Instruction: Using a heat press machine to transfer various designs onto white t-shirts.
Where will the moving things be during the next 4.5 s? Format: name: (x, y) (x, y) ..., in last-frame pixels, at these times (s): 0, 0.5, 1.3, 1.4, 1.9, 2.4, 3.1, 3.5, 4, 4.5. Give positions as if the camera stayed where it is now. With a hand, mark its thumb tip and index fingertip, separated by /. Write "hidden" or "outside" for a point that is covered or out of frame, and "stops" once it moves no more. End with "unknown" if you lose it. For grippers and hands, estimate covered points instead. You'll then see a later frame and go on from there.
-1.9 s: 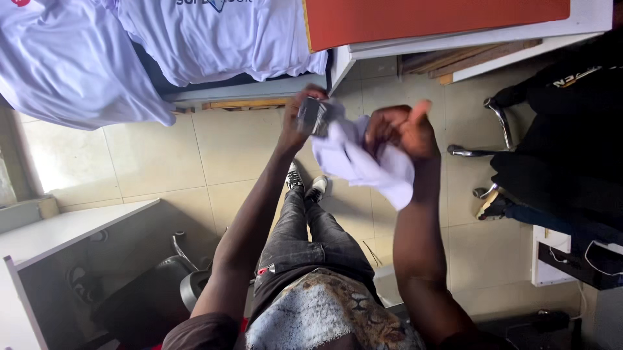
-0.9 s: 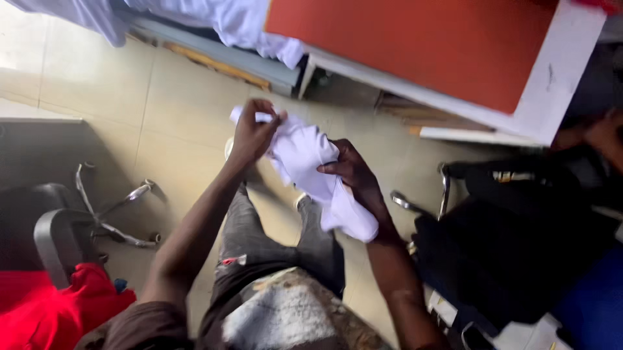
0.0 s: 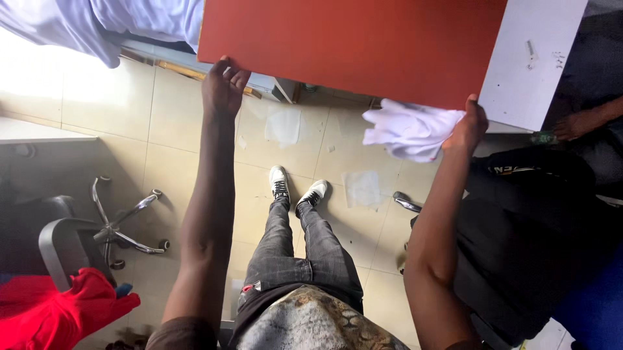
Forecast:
white t-shirt with black lettering: (412, 129) (406, 139) (407, 164) (406, 164) (402, 167) (339, 183) (299, 125) (319, 142) (340, 149) (334, 133)
red rubber mat: (350, 44) (348, 51) (353, 60) (351, 62) (358, 70) (340, 127) stops
left hand: (228, 57)/(229, 61) (229, 58)/(224, 62) (232, 102)/(232, 102) (231, 99)/(230, 98) (248, 105)/(248, 108) (316, 166)/(317, 161) (242, 122)/(243, 120) (284, 147)/(281, 133) (255, 126)/(245, 109) (249, 131)/(243, 88)
right hand: (474, 95)/(464, 103) (467, 104)/(460, 113) (466, 129)/(462, 133) (468, 131)/(465, 134) (430, 144)/(430, 143) (379, 195)/(380, 185) (345, 147)/(338, 126) (403, 150)/(367, 108) (435, 154)/(432, 137) (428, 147)/(430, 132)

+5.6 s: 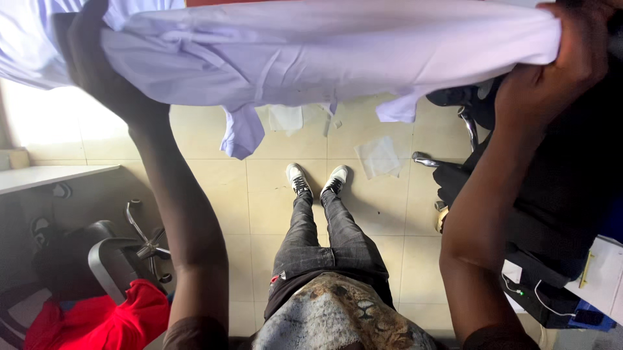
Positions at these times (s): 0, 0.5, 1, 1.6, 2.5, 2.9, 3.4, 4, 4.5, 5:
white t-shirt with black lettering: (326, 53) (334, 38) (336, 49) (331, 22) (332, 6) (326, 13) (329, 14) (327, 19) (324, 10) (323, 4)
red rubber mat: (219, 2) (219, 2) (219, 2) (219, 2) (219, 2) (219, 2) (219, 2) outside outside outside
left hand: (138, 54)/(118, 42) (178, 32)/(156, 17) (179, 43)/(154, 26) outside (220, 25)/(205, 8) (193, 7)/(198, 17) outside (239, 80)/(221, 78) (212, 9)/(197, 21) (220, 34)/(193, 24)
right hand: (544, 40)/(535, 12) (504, 16)/outside (510, 39)/(528, 19) unknown

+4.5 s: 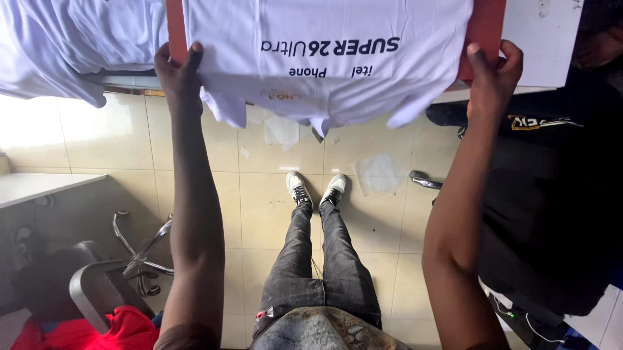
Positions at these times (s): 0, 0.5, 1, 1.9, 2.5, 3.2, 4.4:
white t-shirt with black lettering: (326, 51) (325, 42) (327, 55) (326, 37) (318, 34) (324, 35) (329, 31)
red rubber mat: (485, 27) (484, 35) (481, 38) (491, 14) stops
left hand: (202, 46)/(185, 56) (210, 71)/(182, 56) (205, 79)/(179, 61) (233, 91)/(218, 54) (243, 90)/(228, 45) (248, 88)/(230, 51) (204, 77)/(198, 73)
right hand: (471, 50)/(493, 45) (435, 86)/(467, 62) (439, 96)/(460, 81) (465, 56)/(467, 45) (426, 5)/outside (416, 15)/outside (462, 59)/(464, 49)

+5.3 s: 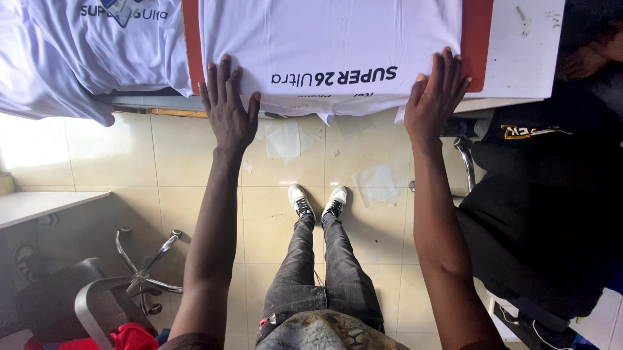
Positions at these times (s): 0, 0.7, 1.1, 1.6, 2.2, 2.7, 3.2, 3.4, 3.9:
white t-shirt with black lettering: (331, 53) (330, 54) (329, 49) (330, 51) (332, 54) (329, 65) (326, 100) (316, 117) (338, 118)
left hand: (257, 94)/(241, 71) (263, 96)/(228, 64) (249, 90)/(226, 57) (265, 85)/(243, 47) (248, 68)/(221, 38) (195, 95)/(205, 99) (233, 100)/(238, 100) (212, 118)/(215, 88) (170, 75)/(167, 52)
right hand: (421, 79)/(433, 57) (422, 76)/(438, 53) (418, 83)/(440, 61) (405, 88)/(421, 64) (433, 86)/(444, 70) (469, 111)/(454, 108) (434, 99)/(406, 100) (442, 121)/(423, 103) (495, 120)/(506, 84)

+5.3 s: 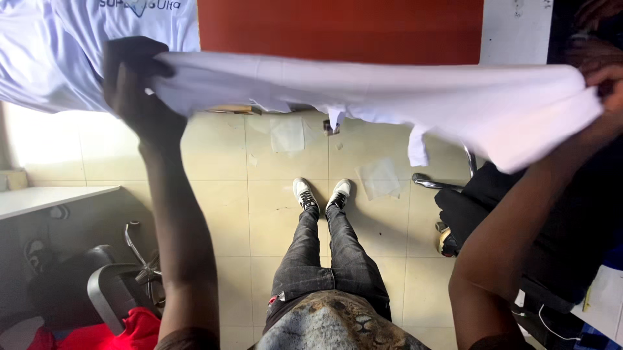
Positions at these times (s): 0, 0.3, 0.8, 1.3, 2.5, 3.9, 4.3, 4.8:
white t-shirt with black lettering: (370, 95) (358, 64) (373, 40) (349, 32) (353, 24) outside stops
left hand: (163, 60)/(170, 75) (160, 39)/(171, 29) (219, 12)/(207, 4) (243, 4)/outside (287, 34)/outside (332, 73)/(337, 45) unknown
right hand: (573, 87)/(583, 84) (534, 63)/(533, 43) (494, 43)/(500, 23) (451, 2)/outside (419, 39)/(439, 10) (432, 50)/(426, 21) unknown

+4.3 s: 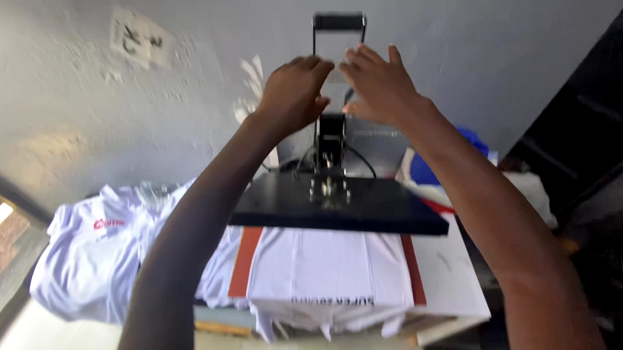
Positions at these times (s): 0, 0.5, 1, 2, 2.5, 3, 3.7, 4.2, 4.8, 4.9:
black heat press lid with handle: (333, 194) (330, 199) (331, 205) (331, 229) (327, 227) (329, 231) (331, 230) (334, 233) (332, 196) (332, 197)
left hand: (325, 104)/(331, 71) (338, 59)/(334, 58) (332, 80)/(322, 83) (329, 269)/(325, 270) (328, 258)/(316, 222) (329, 205)/(319, 227) (323, 203)/(322, 214) (348, 182)/(337, 197) (330, 54)/(338, 34) (326, 47)/(338, 24)
right hand: (344, 108)/(340, 64) (337, 72)/(339, 60) (335, 89)/(323, 85) (332, 279)/(340, 275) (323, 242)/(328, 221) (328, 205)/(335, 230) (335, 196)/(343, 214) (352, 213)/(352, 204) (355, 46)/(351, 31) (355, 35)/(349, 27)

